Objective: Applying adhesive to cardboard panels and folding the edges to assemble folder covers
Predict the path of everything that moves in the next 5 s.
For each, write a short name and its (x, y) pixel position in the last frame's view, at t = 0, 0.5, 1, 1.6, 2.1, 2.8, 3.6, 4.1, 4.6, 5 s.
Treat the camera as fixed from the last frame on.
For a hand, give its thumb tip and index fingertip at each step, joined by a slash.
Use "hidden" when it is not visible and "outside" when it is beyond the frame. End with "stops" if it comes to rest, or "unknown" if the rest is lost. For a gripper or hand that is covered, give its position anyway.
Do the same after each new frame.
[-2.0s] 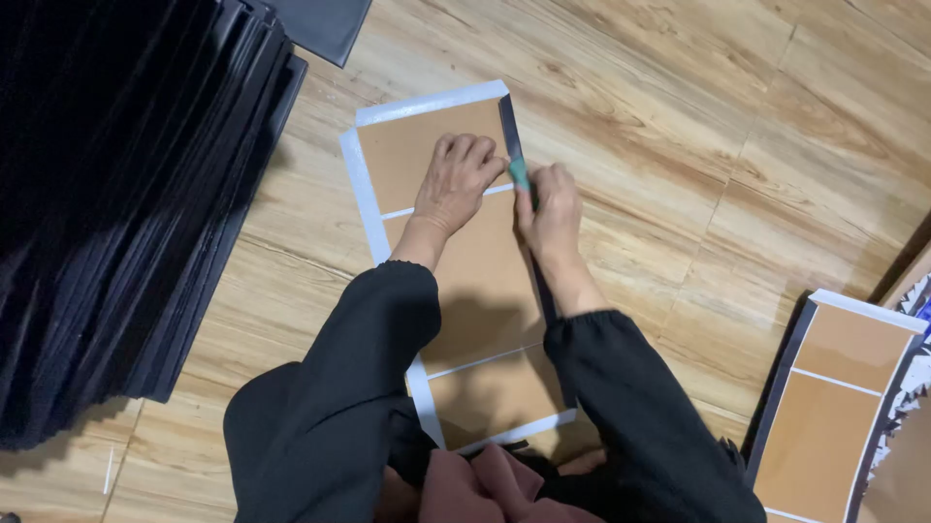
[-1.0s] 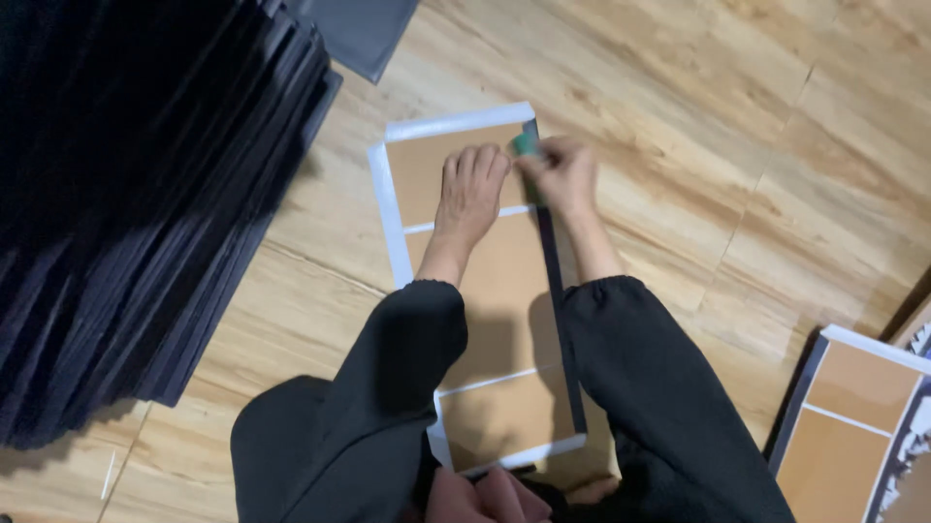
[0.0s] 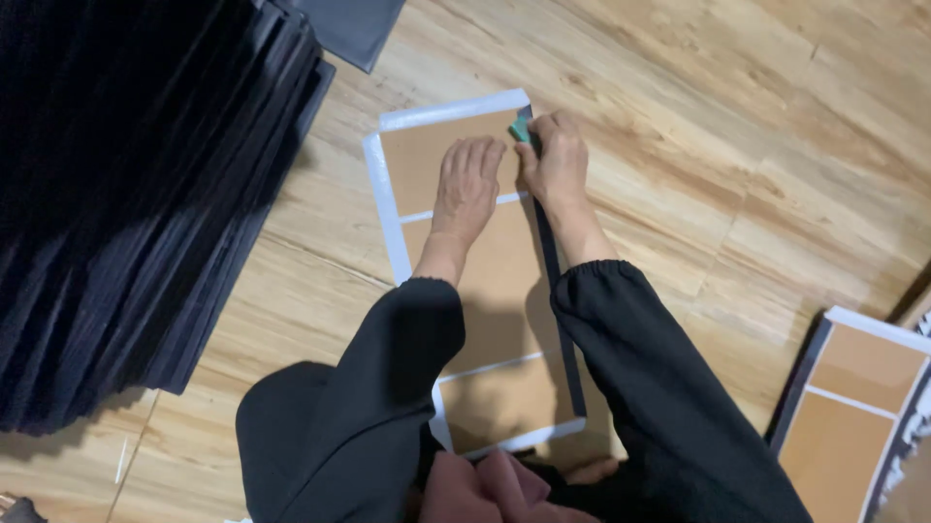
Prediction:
brown cardboard folder cover with black edging: (480, 276) (482, 278) (470, 283) (525, 349) (578, 280) (480, 273) (452, 274) (444, 270) (443, 271) (447, 278)
small green creasing tool: (521, 131) (522, 195) (549, 407) (670, 450) (699, 434) (699, 434) (572, 346) (583, 419) (545, 366) (541, 280)
left hand: (492, 171)/(502, 146) (489, 169)/(502, 147) (521, 345)/(578, 305) (544, 379)/(557, 333) (530, 247)/(473, 208) (503, 325)/(576, 284) (515, 334)/(543, 285) (515, 334)/(538, 284) (506, 282)/(534, 245) (482, 244)/(505, 216)
right hand: (519, 148)/(530, 131) (519, 206)/(530, 199) (547, 418)/(557, 402) (685, 403)/(725, 399) (767, 439)/(652, 387) (579, 395)/(585, 356) (569, 345)/(575, 333) (583, 422)/(587, 408) (556, 371)/(553, 365) (539, 286)/(551, 278)

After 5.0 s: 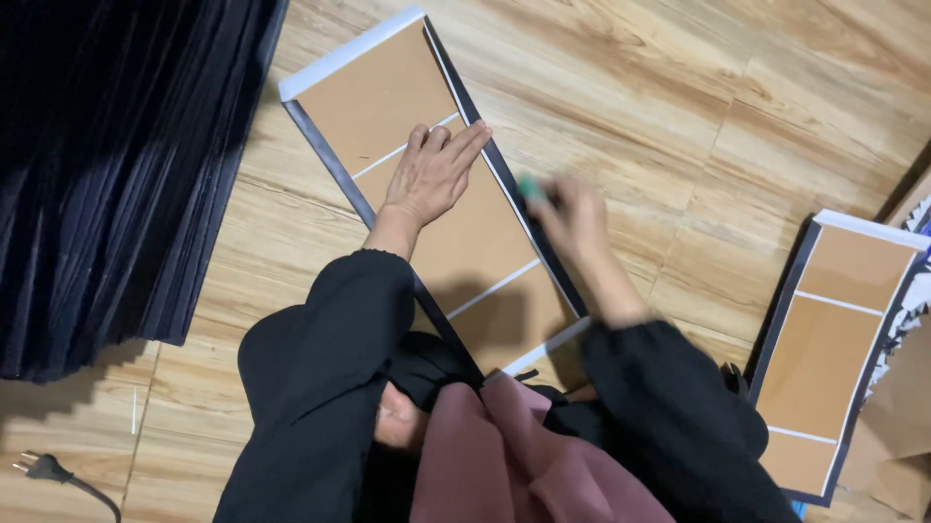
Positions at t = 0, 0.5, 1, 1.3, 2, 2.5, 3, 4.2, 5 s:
brown cardboard folder cover with black edging: (436, 203) (434, 204) (432, 202) (427, 203) (432, 201) (436, 203) (446, 215) (472, 226) (470, 219)
small green creasing tool: (529, 190) (486, 203) (452, 146) (429, 53) (414, 37) (455, 41) (569, 183) (660, 285) (592, 250)
left hand: (469, 165)/(489, 132) (449, 144)/(466, 112) (434, 129)/(436, 67) (418, 117)/(418, 60) (417, 105)/(421, 55) (417, 110)/(421, 56) (446, 143)/(443, 90) (579, 347)/(599, 309) (566, 311)/(570, 295)
right hand: (529, 203)/(541, 194) (490, 217)/(495, 204) (457, 161)/(466, 144) (440, 80)/(450, 59) (426, 59)/(435, 43) (459, 60)/(469, 41) (564, 196)/(580, 183) (642, 286)/(661, 277) (574, 253)/(587, 239)

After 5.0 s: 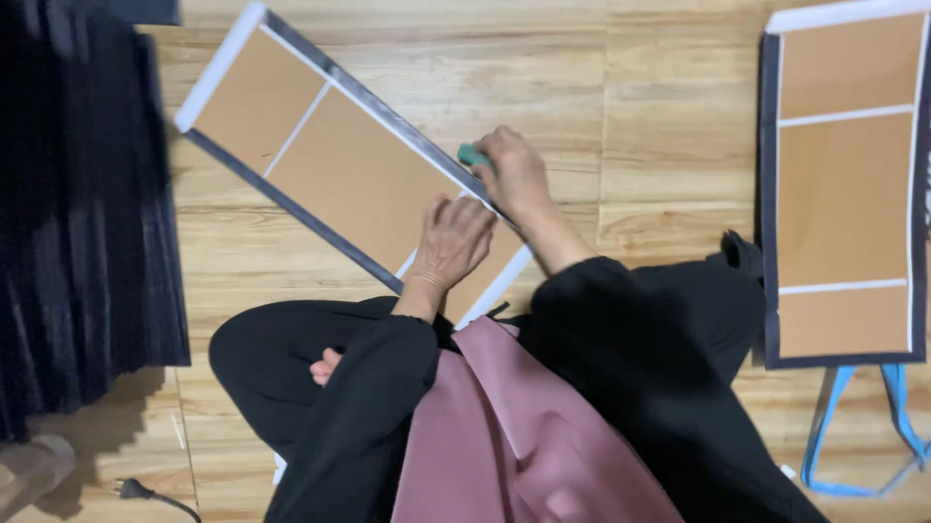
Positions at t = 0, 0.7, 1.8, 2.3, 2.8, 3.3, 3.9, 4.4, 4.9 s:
brown cardboard folder cover with black edging: (356, 171) (346, 180) (324, 164) (328, 170) (342, 182) (341, 187) (361, 171) (339, 206) (309, 212)
small green creasing tool: (471, 155) (396, 90) (269, 3) (309, 60) (549, 210) (579, 204) (615, 197) (615, 197) (516, 147)
left hand: (493, 230)/(492, 213) (392, 187)/(358, 142) (371, 176)/(331, 131) (381, 180)/(327, 133) (453, 254)/(479, 176) (453, 248)/(461, 176) (484, 86)/(434, 78) (496, 189)/(538, 158) (463, 205)/(481, 170)
right hand: (472, 168)/(476, 149) (401, 104)/(405, 92) (281, 13)/outside (315, 66)/(308, 51) (548, 222)/(572, 199) (558, 191)/(574, 171) (522, 198)/(527, 174) (508, 218)/(504, 180) (516, 163)/(522, 138)

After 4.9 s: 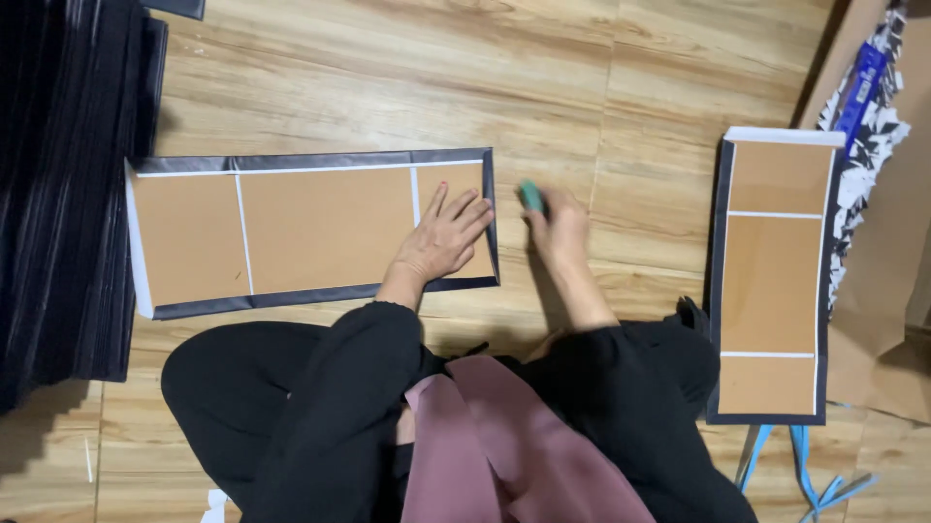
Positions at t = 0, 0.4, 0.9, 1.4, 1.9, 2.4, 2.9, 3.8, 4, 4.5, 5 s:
brown cardboard folder cover with black edging: (317, 230) (308, 226) (307, 231) (311, 227) (315, 228) (315, 229) (318, 226) (317, 231) (314, 233) (311, 236) (488, 224)
small green creasing tool: (531, 198) (491, 194) (488, 272) (536, 252) (497, 280) (507, 248) (492, 297) (484, 158) (493, 265) (597, 253) (601, 259)
left hand: (472, 243)/(495, 214) (468, 235)/(482, 212) (469, 232)/(479, 216) (483, 286)/(494, 210) (481, 273)/(500, 202) (479, 275)/(490, 191) (477, 281)/(487, 183) (478, 279)/(474, 168) (476, 277)/(474, 167) (496, 243)/(502, 232) (517, 246)/(515, 248)
right hand: (527, 212)/(536, 190) (494, 212)/(501, 199) (492, 289)/(497, 277) (534, 254)/(543, 246) (498, 295)/(503, 281) (503, 258)/(511, 241) (499, 304)/(495, 294) (489, 173)/(491, 159) (505, 273)/(502, 270) (585, 269)/(619, 247) (616, 241)/(606, 226)

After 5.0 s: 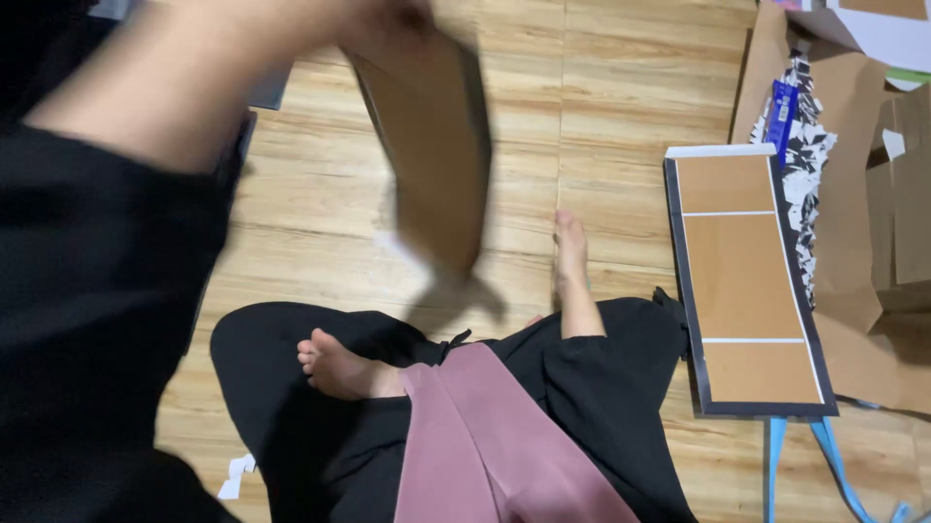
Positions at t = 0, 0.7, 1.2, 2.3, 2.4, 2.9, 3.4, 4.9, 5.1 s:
brown cardboard folder cover with black edging: (429, 153) (376, 228) (363, 215) (353, 231) (351, 231) (349, 231) (348, 226) (366, 242) (377, 244)
small green creasing tool: (573, 251) (579, 259) (579, 259) (468, 173) (469, 177) (474, 214) (484, 253) hidden (531, 295)
left hand: (451, 170)/(450, 172) (300, 223)/(235, 183) (422, 210)/(397, 166) (466, 223)/(473, 201) (466, 219)/(470, 202) (460, 216)/(471, 187) (454, 210)/(464, 174) (266, 273)/(230, 265) (281, 277)/(236, 261)
right hand: (563, 212)/(563, 212) (493, 252)/(512, 238) (481, 238)/(490, 196) (475, 180)/(475, 173) (474, 188)/(474, 178) (481, 225)/(482, 217) (487, 266)/(488, 252) (486, 239)/(497, 238) (493, 242)/(497, 222)

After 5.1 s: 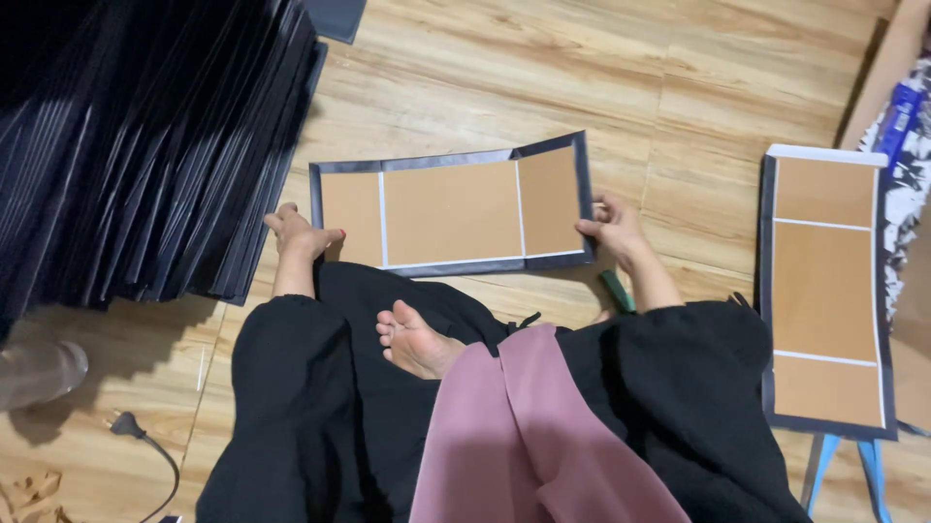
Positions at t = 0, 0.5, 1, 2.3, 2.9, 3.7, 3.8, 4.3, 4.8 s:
brown cardboard folder cover with black edging: (451, 209) (571, 97) (440, 157) (426, 146) (424, 149) (428, 165) (426, 163) (495, 146) (450, 151)
small green creasing tool: (617, 292) (617, 292) (609, 268) (447, 54) (426, 41) (359, 38) (357, 37) (557, 39) (577, 195)
left hand: (345, 233)/(296, 209) (385, 72)/(373, 66) (473, 141)/(459, 99) (487, 176)/(468, 123) (478, 175)/(469, 125) (488, 181)/(481, 149) (497, 192)/(486, 159) (512, 201)/(539, 191) (492, 235)/(491, 208)
right hand: (576, 223)/(582, 201) (716, 183)/(746, 159) (596, 281)/(631, 258) (459, 76)/(458, 58) (439, 59)/(440, 44) (382, 41)/(376, 27) (376, 48)/(372, 37) (562, 50)/(568, 42) (579, 205)/(586, 196)

